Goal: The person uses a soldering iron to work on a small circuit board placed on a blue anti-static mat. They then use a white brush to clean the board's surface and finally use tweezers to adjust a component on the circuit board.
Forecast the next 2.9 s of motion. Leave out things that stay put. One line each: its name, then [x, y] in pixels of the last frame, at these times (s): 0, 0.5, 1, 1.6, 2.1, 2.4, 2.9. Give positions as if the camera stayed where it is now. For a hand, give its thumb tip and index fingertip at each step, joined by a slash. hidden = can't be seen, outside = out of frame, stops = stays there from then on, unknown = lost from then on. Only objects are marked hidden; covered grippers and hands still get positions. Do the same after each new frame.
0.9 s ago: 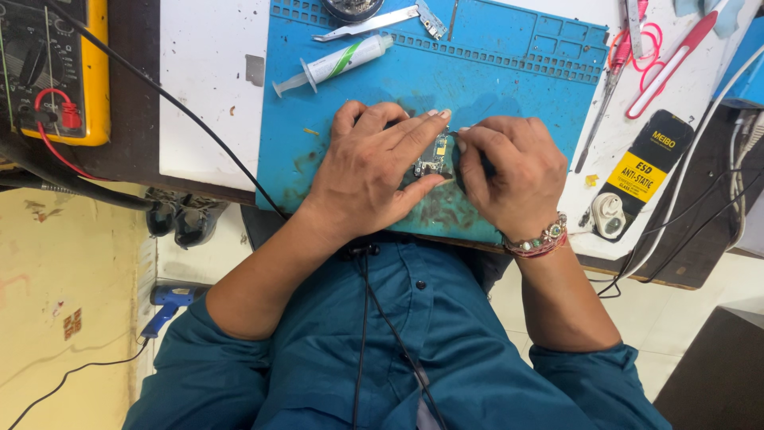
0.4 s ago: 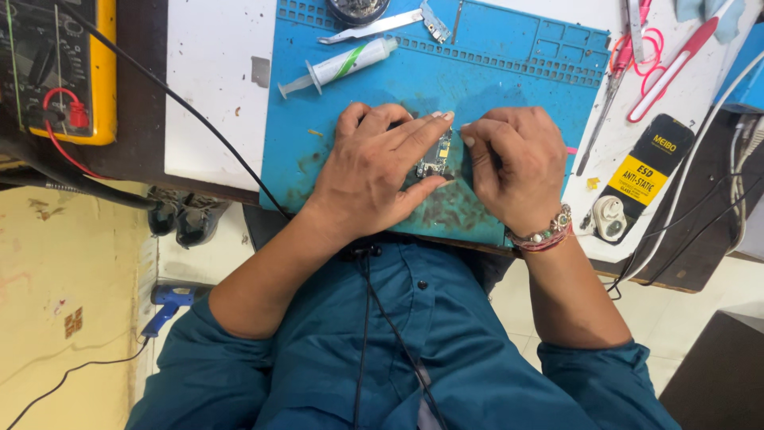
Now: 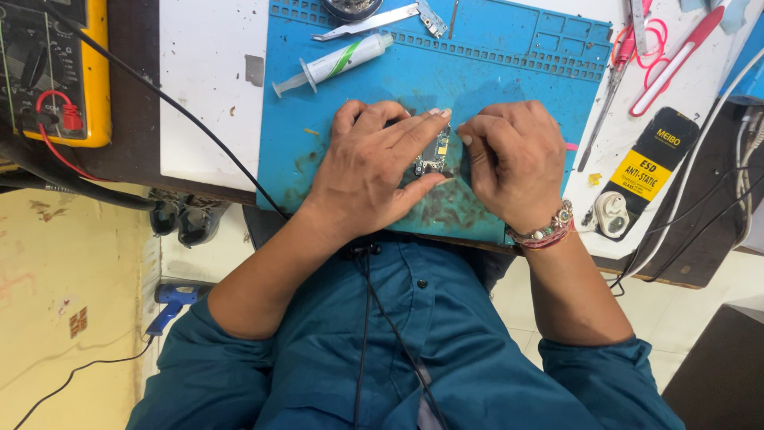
pink utility knife: [513, 139] [512, 139] [513, 141] [512, 141] [514, 143] [540, 115] [557, 132]
left hand: [440, 182]/[442, 112] [440, 181]/[442, 112] [442, 181]/[443, 114] [440, 182]/[442, 114] [441, 183]/[442, 113] [449, 206]/[434, 114] outside
right hand: [466, 131]/[469, 133] [466, 134]/[468, 135] [469, 134]/[470, 135] [467, 135]/[469, 135] [471, 134]/[471, 134] [492, 124]/[494, 120] [419, 206]/[459, 144]

